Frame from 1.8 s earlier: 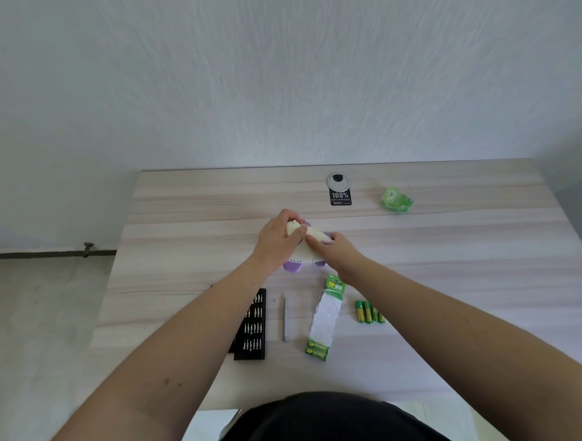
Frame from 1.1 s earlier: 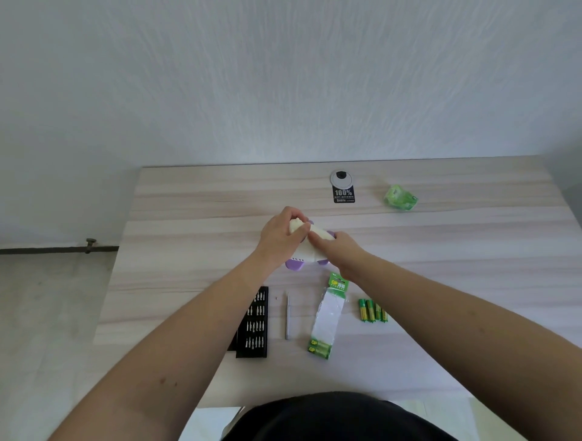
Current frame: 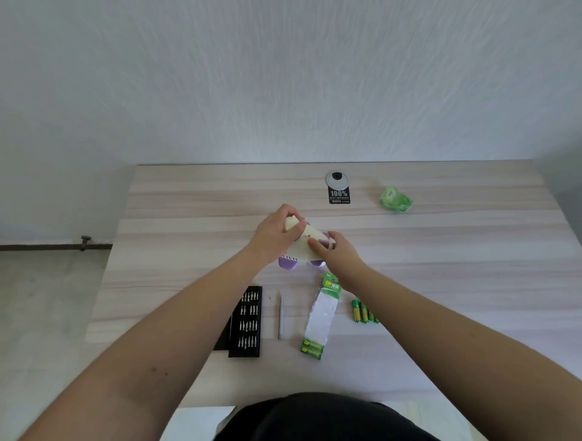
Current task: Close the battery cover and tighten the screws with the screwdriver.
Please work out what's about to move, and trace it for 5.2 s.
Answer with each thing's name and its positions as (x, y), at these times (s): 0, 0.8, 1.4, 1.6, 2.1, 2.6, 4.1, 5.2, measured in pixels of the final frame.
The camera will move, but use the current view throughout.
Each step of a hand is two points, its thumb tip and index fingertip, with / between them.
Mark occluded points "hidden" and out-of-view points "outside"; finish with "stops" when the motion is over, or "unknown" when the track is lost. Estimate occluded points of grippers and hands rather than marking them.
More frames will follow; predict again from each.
silver screwdriver: (281, 317) (281, 317) (281, 317) (281, 317) (277, 307) (287, 309) (265, 289) (306, 294)
left hand: (305, 221)/(301, 220) (307, 224)/(301, 223) (307, 244)/(290, 222) (273, 235)/(263, 223) (259, 303)/(259, 299) (266, 294)/(272, 293) (242, 258)/(254, 262) (273, 265)/(280, 278)
right hand: (310, 241)/(319, 237) (313, 264)/(327, 245) (286, 304)/(284, 307) (287, 310)/(289, 311) (284, 318)/(284, 315) (290, 314)/(296, 314) (270, 292)/(270, 292) (305, 299)/(306, 294)

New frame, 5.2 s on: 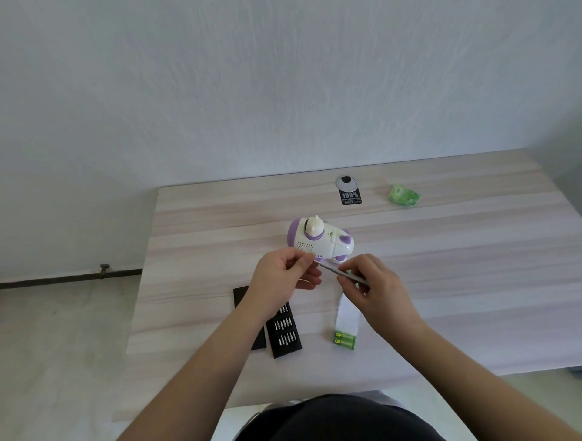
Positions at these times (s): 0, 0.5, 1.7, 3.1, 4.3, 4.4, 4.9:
silver screwdriver: (343, 274) (364, 261) (366, 245) (358, 230) (347, 229) (342, 226) (332, 225)
left hand: (308, 254)/(316, 265) (329, 248)/(332, 264) (327, 230)/(338, 244) (336, 245)/(321, 220) stops
right hand: (341, 281)/(343, 275) (362, 267)/(360, 261) (358, 250)/(357, 246) (348, 233)/(352, 234) (342, 227)/(343, 226) (342, 223)/(342, 222) (329, 216)/(342, 218)

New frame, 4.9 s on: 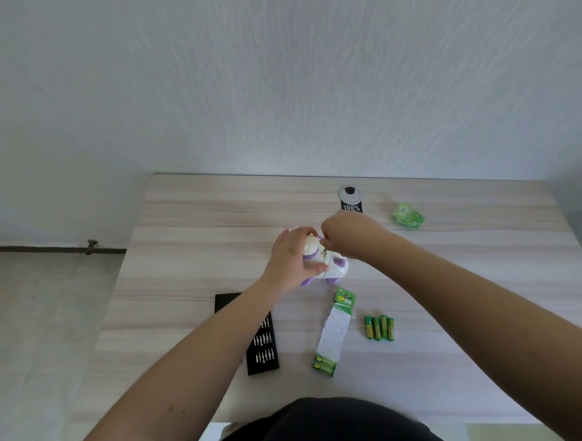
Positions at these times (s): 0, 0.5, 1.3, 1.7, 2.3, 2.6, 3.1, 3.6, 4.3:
right hand: (325, 236)/(337, 242) (337, 243)/(330, 245) (337, 248)/(332, 241) (315, 238)/(340, 245) (326, 238)/(333, 239) (330, 243)/(334, 241) (328, 244)/(337, 245) (323, 241)/(339, 241) (330, 245)/(330, 242)

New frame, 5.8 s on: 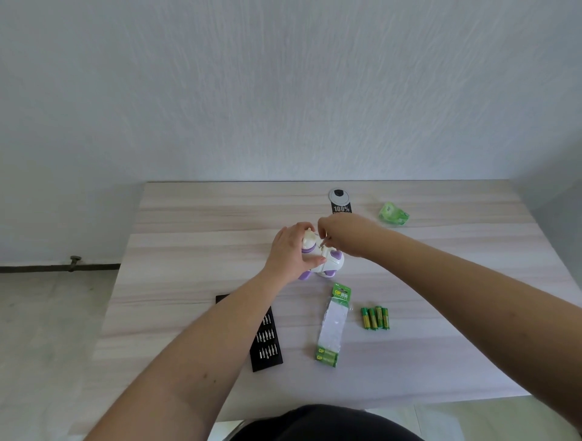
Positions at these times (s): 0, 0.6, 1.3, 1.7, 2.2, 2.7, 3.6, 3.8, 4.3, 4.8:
silver screwdriver: (324, 241) (326, 239) (328, 237) (323, 239) (331, 245) (340, 252) (282, 279) (260, 286) (236, 315) (246, 314)
left hand: (323, 259)/(311, 234) (321, 259)/(312, 233) (322, 257)/(311, 230) (322, 258)/(311, 231) (320, 260)/(310, 231) (317, 255)/(312, 235) (276, 273)/(279, 273) (258, 275)/(259, 275) (237, 295)/(235, 292) (248, 307)/(249, 303)
right hand: (329, 242)/(328, 235) (321, 234)/(338, 242) (332, 238)/(331, 233) (331, 240)/(327, 236) (319, 229)/(339, 239) (351, 249)/(338, 242) (285, 289)/(281, 288) (260, 292)/(257, 294) (229, 283)/(230, 285) (247, 285)/(250, 291)

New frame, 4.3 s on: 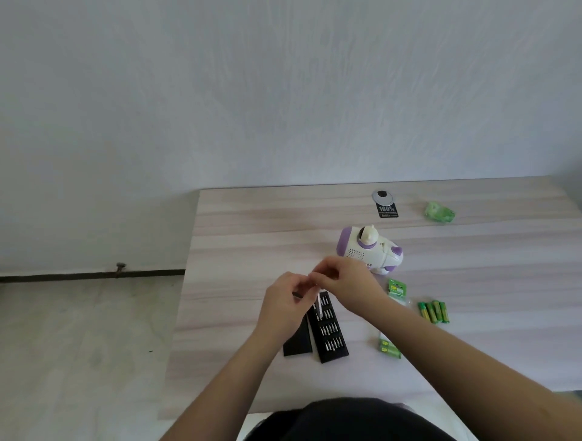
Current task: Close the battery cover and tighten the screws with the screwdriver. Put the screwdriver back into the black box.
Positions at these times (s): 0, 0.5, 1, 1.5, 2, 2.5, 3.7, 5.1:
silver screwdriver: (319, 304) (322, 304) (312, 326) (317, 328) (321, 331) (320, 330) (322, 330) (318, 326)
left hand: (317, 285)/(316, 283) (322, 299)/(323, 295) (310, 319)/(308, 318) (315, 320)/(310, 318) (319, 322)/(311, 321) (329, 338)/(311, 316) (339, 352)/(315, 314) (314, 312)/(308, 306)
right hand: (312, 273)/(312, 276) (321, 277)/(325, 283) (329, 298)/(328, 301) (330, 306)/(332, 305) (324, 311)/(326, 311) stops

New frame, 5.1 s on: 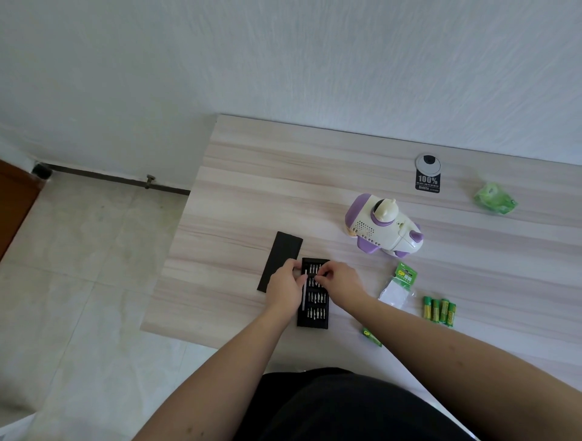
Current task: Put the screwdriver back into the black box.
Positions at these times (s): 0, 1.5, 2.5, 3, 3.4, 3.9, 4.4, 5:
silver screwdriver: (305, 290) (306, 284) (306, 284) (306, 284) (314, 279) (311, 281) (313, 279) (336, 259)
black screwdriver bit tray: (315, 293) (316, 293) (316, 293) (314, 292) (319, 292) (316, 292) (316, 290) (339, 271)
left hand: (304, 275)/(300, 267) (320, 298)/(304, 263) (319, 298)/(303, 263) (318, 296)/(306, 265) (308, 283)/(309, 266) (287, 267)/(263, 239) (271, 277)/(262, 244) (275, 271)/(271, 231)
right hand: (316, 275)/(319, 275) (316, 280)/(320, 276) (316, 281)/(323, 276) (323, 273)/(326, 272) (333, 281)/(344, 268) (320, 284)/(342, 268) (321, 283)/(343, 277) (347, 267)/(360, 260)

